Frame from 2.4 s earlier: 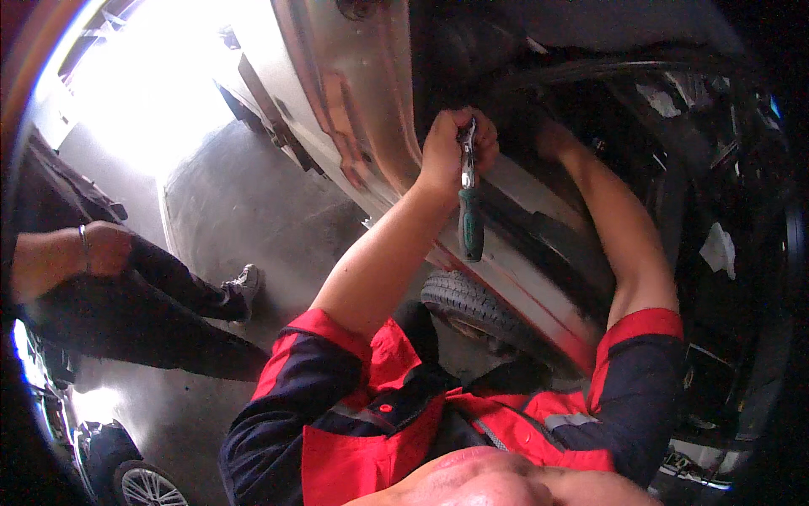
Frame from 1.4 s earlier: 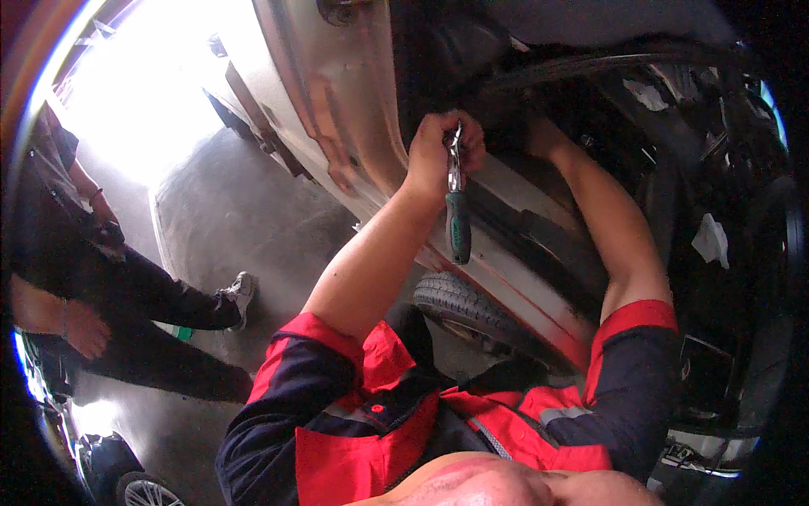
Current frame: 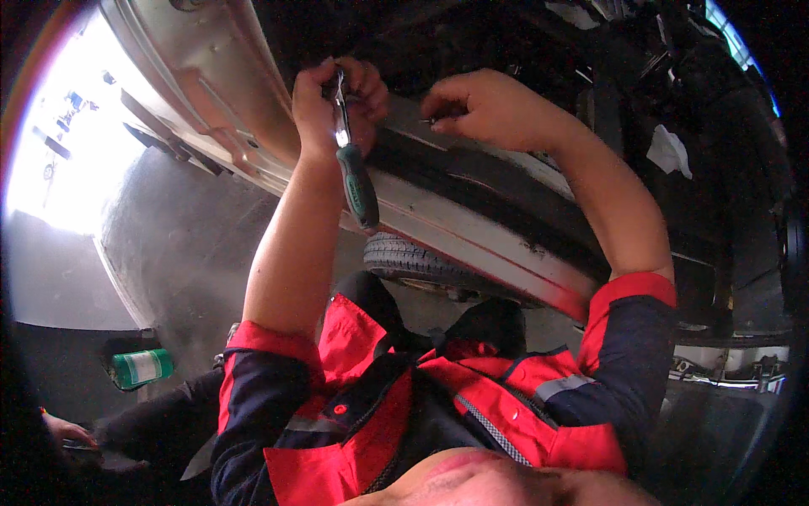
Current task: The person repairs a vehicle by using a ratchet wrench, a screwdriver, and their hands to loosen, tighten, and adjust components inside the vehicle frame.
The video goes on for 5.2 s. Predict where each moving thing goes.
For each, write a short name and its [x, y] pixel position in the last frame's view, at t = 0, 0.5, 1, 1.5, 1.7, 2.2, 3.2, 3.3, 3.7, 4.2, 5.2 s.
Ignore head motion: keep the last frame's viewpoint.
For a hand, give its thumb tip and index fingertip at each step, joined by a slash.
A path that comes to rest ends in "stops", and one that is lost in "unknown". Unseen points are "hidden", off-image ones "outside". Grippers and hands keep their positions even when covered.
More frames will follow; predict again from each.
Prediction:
ratchet wrench with green handle: [349, 152] [349, 151] [432, 117] [383, 68] [388, 67] [345, 95] [372, 92] [354, 96] [358, 95] [374, 92] hidden
left hand: [325, 62]/[349, 84] [327, 62]/[351, 85] [387, 46]/[388, 63] [328, 43]/[375, 46] [328, 42]/[376, 49] [309, 57]/[350, 56] [332, 57]/[360, 61] [357, 59]/[362, 58] [343, 59]/[365, 64] [357, 54]/[377, 63] [397, 83]/[380, 47]
right hand: [441, 129]/[430, 113] [437, 149]/[423, 132] [425, 88]/[413, 54] [389, 93]/[378, 62] [391, 79]/[374, 63] [381, 92]/[374, 86] [352, 90]/[344, 88] [348, 77]/[339, 79] [358, 90]/[342, 70] [374, 98]/[351, 89] [379, 90]/[359, 80]

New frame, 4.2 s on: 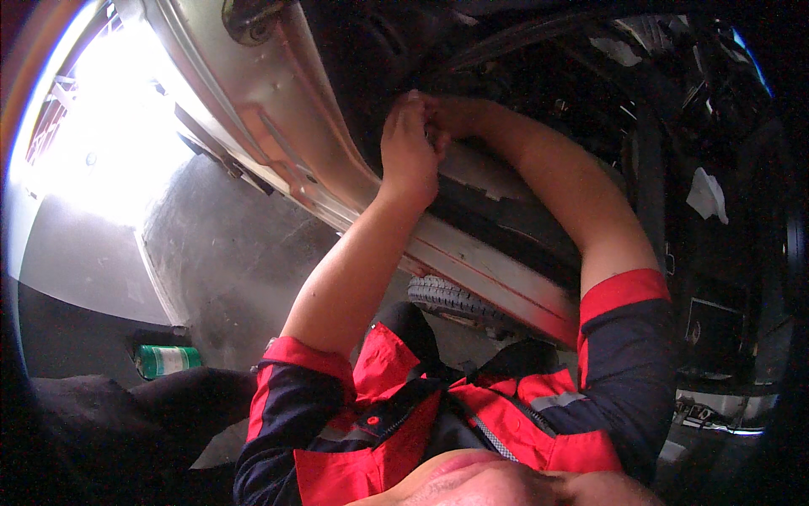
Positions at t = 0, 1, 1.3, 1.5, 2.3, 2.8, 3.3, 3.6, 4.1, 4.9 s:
ratchet wrench with green handle: [431, 132] hidden hidden hidden hidden hidden hidden hidden hidden [428, 106]
left hand: [418, 96]/[436, 106] [454, 126]/[439, 89] [450, 106]/[437, 89] [445, 102]/[436, 88] [422, 97]/[420, 94] [427, 97]/[425, 92] [408, 100]/[409, 95] [413, 102]/[413, 97] [433, 100]/[429, 94] [415, 130]/[406, 125]
right hand: [429, 134]/[407, 123] [434, 127]/[414, 115] [434, 126]/[415, 113] [436, 125]/[416, 112] [443, 126]/[423, 113] [448, 117]/[428, 106] [427, 107]/[412, 98] [425, 108]/[411, 102] [449, 110]/[435, 107] [432, 112]/[406, 108]

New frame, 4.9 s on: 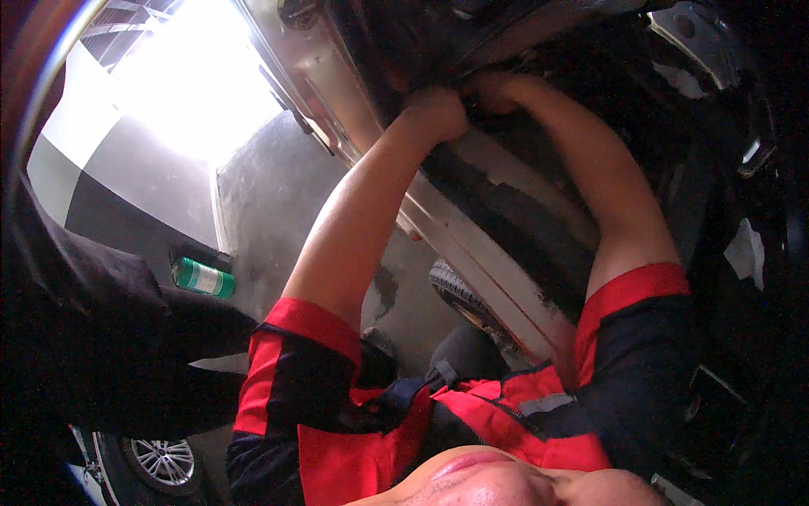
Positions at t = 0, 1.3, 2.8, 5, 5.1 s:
ratchet wrench with green handle: [473, 100] [466, 103] [482, 102] [481, 109] [488, 106]
right hand: [478, 107]/[456, 100] [493, 110]/[486, 99] [494, 112]/[491, 105] [496, 103]/[485, 91] [505, 110]/[494, 98]

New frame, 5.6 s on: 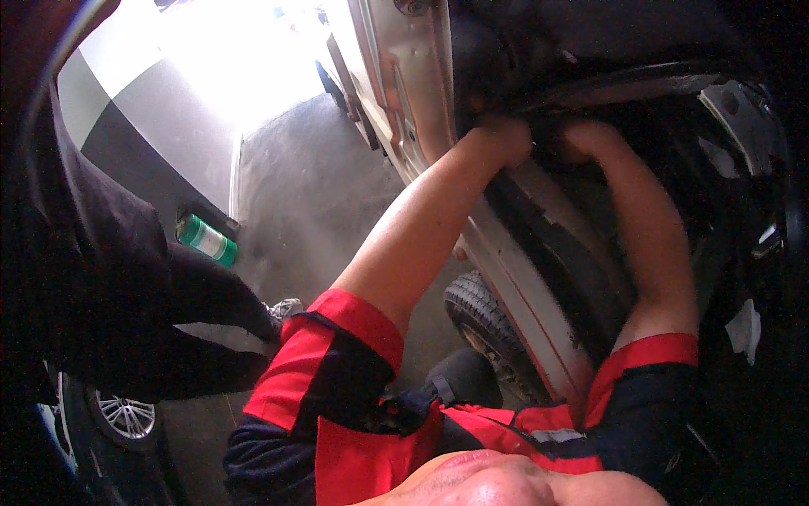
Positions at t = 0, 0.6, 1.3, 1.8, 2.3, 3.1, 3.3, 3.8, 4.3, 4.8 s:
ratchet wrench with green handle: [541, 145] [547, 146] [542, 147] [544, 151] [548, 142] [539, 143] [536, 147] [536, 140] [541, 131] [546, 122]
left hand: [516, 152]/[513, 151] [516, 154]/[515, 152] [518, 152]/[515, 151] [517, 154]/[517, 150] [513, 150]/[512, 147] [513, 148]/[511, 147] [513, 148]/[510, 147] [515, 143]/[514, 141] [515, 134]/[516, 132] [533, 132]/[541, 109]
right hand: [558, 154]/[561, 145] [566, 163]/[562, 153] [562, 161]/[553, 142] [563, 161]/[557, 148] [555, 155]/[556, 143] [555, 159]/[551, 145] [552, 163]/[546, 148] [535, 141]/[532, 130] [522, 137]/[514, 130] [546, 135]/[541, 120]

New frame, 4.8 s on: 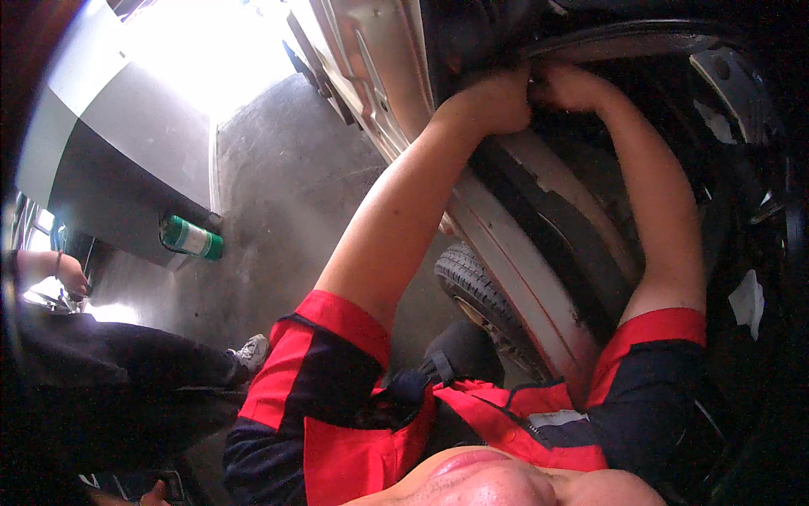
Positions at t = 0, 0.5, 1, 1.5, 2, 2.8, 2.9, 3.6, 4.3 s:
ratchet wrench with green handle: [533, 83] [537, 99] [355, 271] [391, 269] [400, 270] [444, 221] [460, 215] [384, 175] [402, 208]
left hand: [521, 94]/[528, 69] [508, 113]/[521, 80] [392, 263]/[389, 259] [411, 273]/[411, 270] [420, 274]/[419, 272] [449, 166]/[442, 140] [459, 147]/[447, 112] [403, 139]/[413, 115] [398, 157]/[427, 196]
right hand: [534, 97]/[527, 81] [530, 89]/[518, 87] [525, 98]/[516, 87] [546, 87]/[539, 72] [545, 85]/[542, 78] [543, 102]/[533, 85] [513, 109]/[495, 89] [439, 112]/[440, 95] [441, 168]/[432, 147]

